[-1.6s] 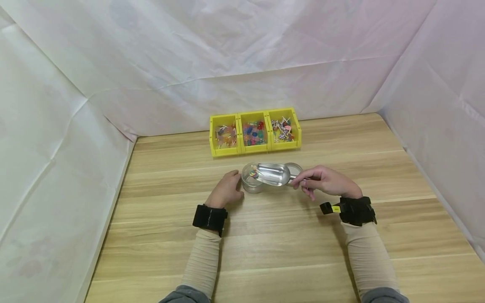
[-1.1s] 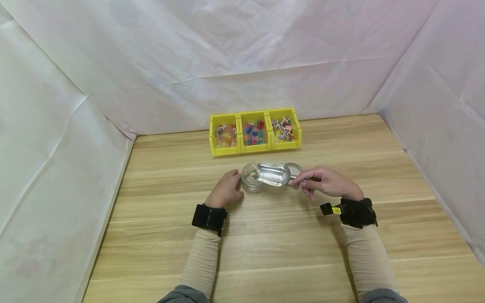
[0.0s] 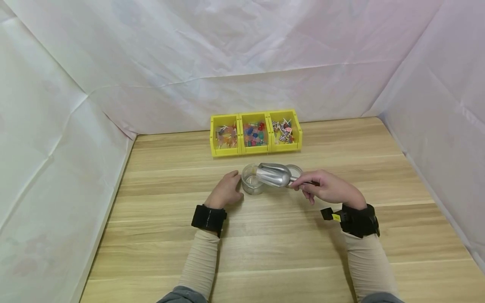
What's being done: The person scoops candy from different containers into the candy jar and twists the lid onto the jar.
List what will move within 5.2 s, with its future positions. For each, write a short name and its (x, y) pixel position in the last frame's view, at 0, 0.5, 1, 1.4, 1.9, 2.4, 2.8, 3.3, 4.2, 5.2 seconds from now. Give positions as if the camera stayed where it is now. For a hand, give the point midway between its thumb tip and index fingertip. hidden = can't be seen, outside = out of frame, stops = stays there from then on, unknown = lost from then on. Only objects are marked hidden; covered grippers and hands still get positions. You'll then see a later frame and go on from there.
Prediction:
metal scoop: (277, 176) (277, 175) (276, 175) (274, 174) (275, 171) (276, 166) (278, 163) (272, 152) (262, 142) (256, 139)
left hand: (241, 187) (241, 187) (240, 182) (232, 172) (230, 159) stops
right hand: (297, 189) (297, 189) (297, 188) (296, 187) (296, 185) (294, 182) (294, 179) (284, 168) (269, 152) (261, 147)

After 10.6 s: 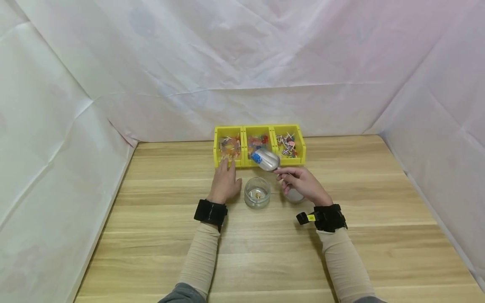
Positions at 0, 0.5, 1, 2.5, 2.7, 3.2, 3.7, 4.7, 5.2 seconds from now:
metal scoop: (269, 161) (270, 162) (271, 164) (272, 166) (272, 166) (271, 166) (271, 167) (275, 166) (277, 167)
blue wrapped candy: (256, 157) (258, 159) (258, 161) (259, 164) (259, 163) (257, 163) (258, 164) (261, 164) (262, 165)
left hand: (237, 170) (236, 170) (237, 171) (242, 183) (243, 184) (246, 188) (251, 186) (261, 187) (262, 186)
right hand: (279, 175) (282, 175) (284, 176) (286, 179) (286, 179) (284, 179) (284, 180) (289, 179) (292, 180)

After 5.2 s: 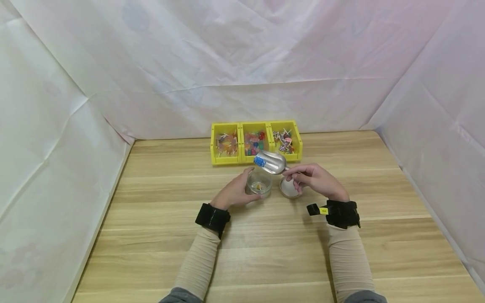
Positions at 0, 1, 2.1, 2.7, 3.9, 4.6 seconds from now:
metal scoop: (274, 163) (274, 167) (274, 171) stops
blue wrapped candy: (259, 162) (260, 165) (260, 170) stops
right hand: (288, 176) (292, 179) (293, 182) (293, 182) (295, 185) (295, 185)

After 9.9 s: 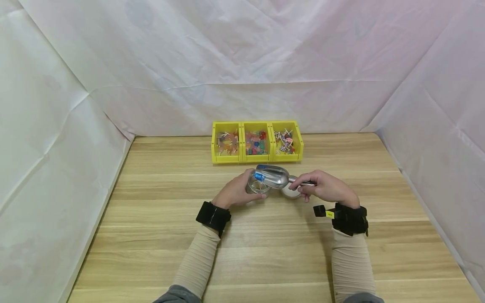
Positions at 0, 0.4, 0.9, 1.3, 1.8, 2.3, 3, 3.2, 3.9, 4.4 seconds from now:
metal scoop: (275, 177) (275, 177) (276, 177) (276, 177) (276, 177) (275, 177) (274, 172) (274, 168) (277, 155) (275, 154)
blue wrapped candy: (258, 177) (257, 177) (258, 178) (258, 186) (260, 187) stops
left hand: (262, 185) (262, 186) (262, 186) (262, 185) (262, 185) (262, 185) (262, 183) (262, 182) (258, 180) (258, 175)
right hand: (296, 191) (296, 191) (297, 192) (297, 191) (297, 192) (296, 191) (294, 187) (292, 183) (290, 172) (286, 170)

